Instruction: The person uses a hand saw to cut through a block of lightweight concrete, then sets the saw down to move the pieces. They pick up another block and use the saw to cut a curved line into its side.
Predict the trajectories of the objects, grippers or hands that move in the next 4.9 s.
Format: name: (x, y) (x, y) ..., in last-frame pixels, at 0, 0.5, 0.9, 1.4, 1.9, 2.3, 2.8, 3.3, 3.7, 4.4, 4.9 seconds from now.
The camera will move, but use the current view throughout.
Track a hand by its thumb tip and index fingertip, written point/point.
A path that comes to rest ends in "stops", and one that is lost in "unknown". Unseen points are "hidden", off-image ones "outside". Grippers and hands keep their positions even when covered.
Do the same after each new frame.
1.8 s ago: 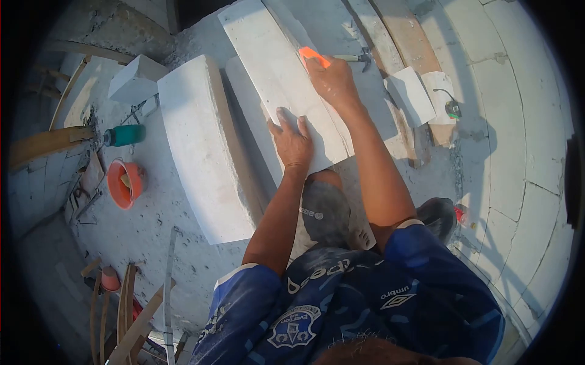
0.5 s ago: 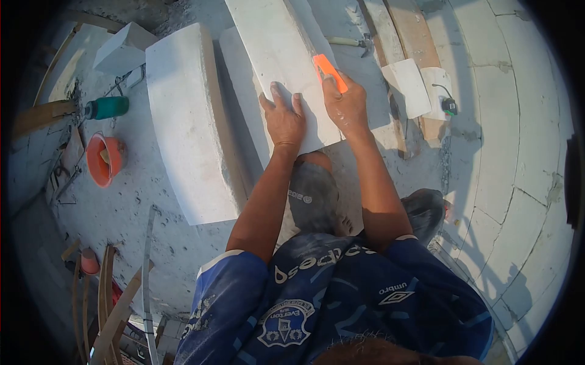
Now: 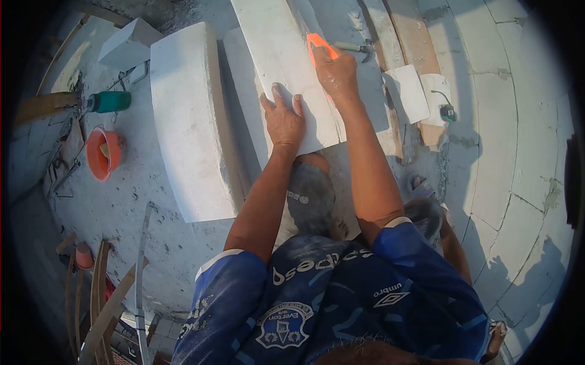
orange-handled hand saw: (315, 40) (314, 36) (315, 42) (311, 34) (312, 32) (311, 29) (315, 41) (318, 58) (317, 57) (335, 105) (335, 98)
right hand: (322, 52)/(320, 60) (322, 49)/(322, 58) (321, 55)/(322, 63) (317, 45)/(318, 54) (317, 42)/(318, 52) (316, 41)/(319, 48) (322, 52)/(322, 62) (326, 76)/(325, 80) (325, 73)/(323, 79) (340, 114)/(337, 109) (344, 119)/(340, 112)

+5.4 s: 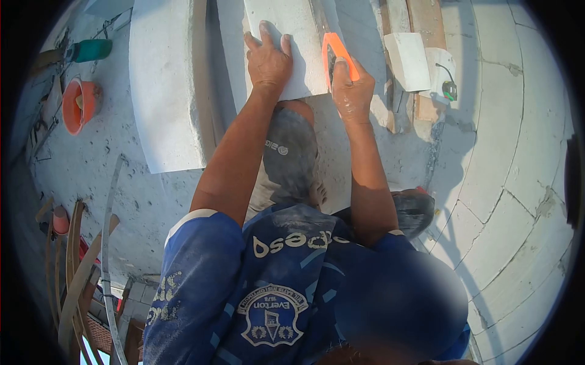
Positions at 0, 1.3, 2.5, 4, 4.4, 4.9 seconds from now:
orange-handled hand saw: (333, 40) (341, 91) (340, 64) (333, 33) (330, 24) (331, 24)
right hand: (340, 67)/(336, 57) (346, 118)/(347, 106) (345, 90)/(345, 79) (338, 44)/(337, 40) (335, 41)/(334, 39) (335, 28)/(332, 28)

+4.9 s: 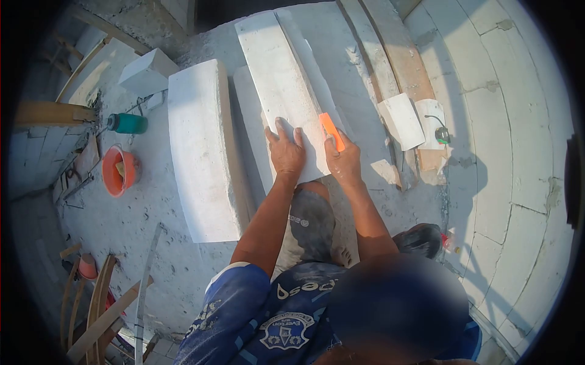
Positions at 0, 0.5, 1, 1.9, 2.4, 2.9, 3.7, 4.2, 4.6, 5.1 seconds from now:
orange-handled hand saw: (325, 120) (330, 136) (339, 171) (342, 170) (336, 147) (325, 118) (343, 175) (336, 153) (339, 155) (326, 116)
left hand: (298, 127)/(275, 116) (298, 128)/(275, 118) (298, 137)/(280, 132) (298, 130)/(275, 120) stops
right hand: (328, 124)/(328, 121) (333, 144)/(332, 137) (344, 181)/(342, 172) (345, 179)/(346, 169) (341, 166)/(342, 157) (332, 138)/(334, 128) (347, 187)/(346, 181) (342, 174)/(342, 163) (341, 169)/(341, 160) (331, 134)/(332, 130)

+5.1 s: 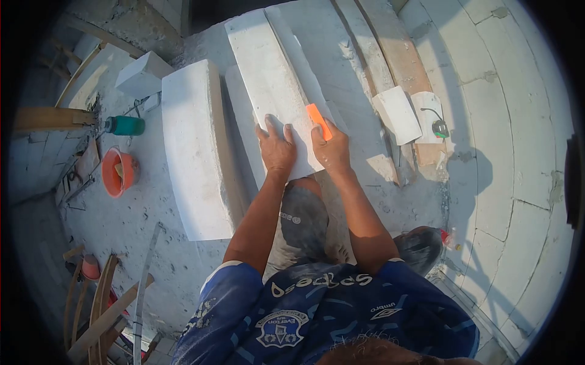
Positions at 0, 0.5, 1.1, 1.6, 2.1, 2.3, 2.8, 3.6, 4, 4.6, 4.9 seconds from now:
orange-handled hand saw: (313, 110) (307, 95) (323, 138) (331, 161) (337, 176) (315, 115) (320, 133) (345, 199) (349, 206) (334, 163) (344, 193)
right hand: (319, 129)/(320, 124) (313, 114)/(316, 113) (327, 158)/(328, 151) (334, 174)/(334, 164) (336, 187)/(339, 172) (321, 138)/(323, 132) (326, 156)/(328, 147) (348, 213)/(349, 204) (350, 216)/(351, 206) (340, 186)/(341, 180) (346, 204)/(347, 192)

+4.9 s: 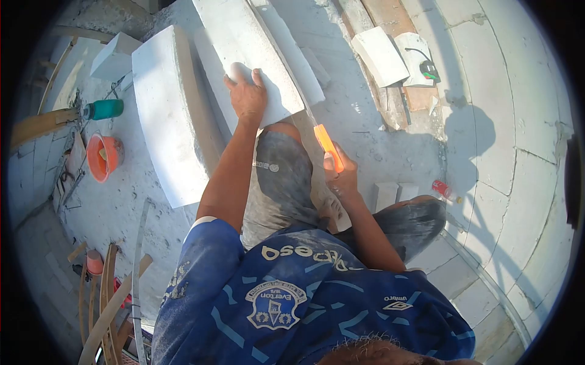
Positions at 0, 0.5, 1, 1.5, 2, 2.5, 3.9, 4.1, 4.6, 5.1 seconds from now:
orange-handled hand saw: (321, 131) (315, 119) (288, 67) (263, 23) (254, 4) (252, 4) (295, 81) (314, 123) (308, 112) (309, 104)
right hand: (324, 143)/(324, 130) (316, 127)/(320, 114) (292, 82)/(296, 75) (269, 32)/(274, 42) (258, 10)/(265, 22) (251, 9)/(261, 17) (303, 106)/(305, 98) (316, 134)/(318, 122) (316, 138)/(320, 125) (320, 129)/(320, 119)

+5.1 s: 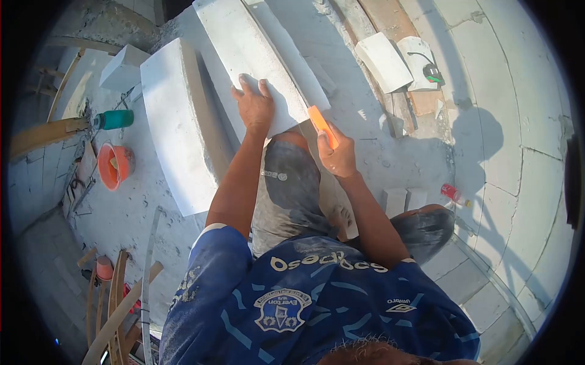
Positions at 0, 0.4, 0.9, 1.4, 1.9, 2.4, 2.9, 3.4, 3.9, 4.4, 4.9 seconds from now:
orange-handled hand saw: (314, 113) (314, 112) (323, 129) (330, 149) (336, 169) (334, 164) (324, 137) (315, 122) (310, 113) (316, 116) (311, 107)
right hand: (326, 138)/(326, 127) (320, 128)/(324, 118) (329, 149)/(330, 140) (332, 169)/(336, 155) (339, 180)/(340, 167) (335, 174)/(338, 161) (326, 149)/(327, 138) (321, 140)/(322, 132) (318, 135)/(319, 129) (322, 133)/(324, 124) (317, 127)/(319, 123)

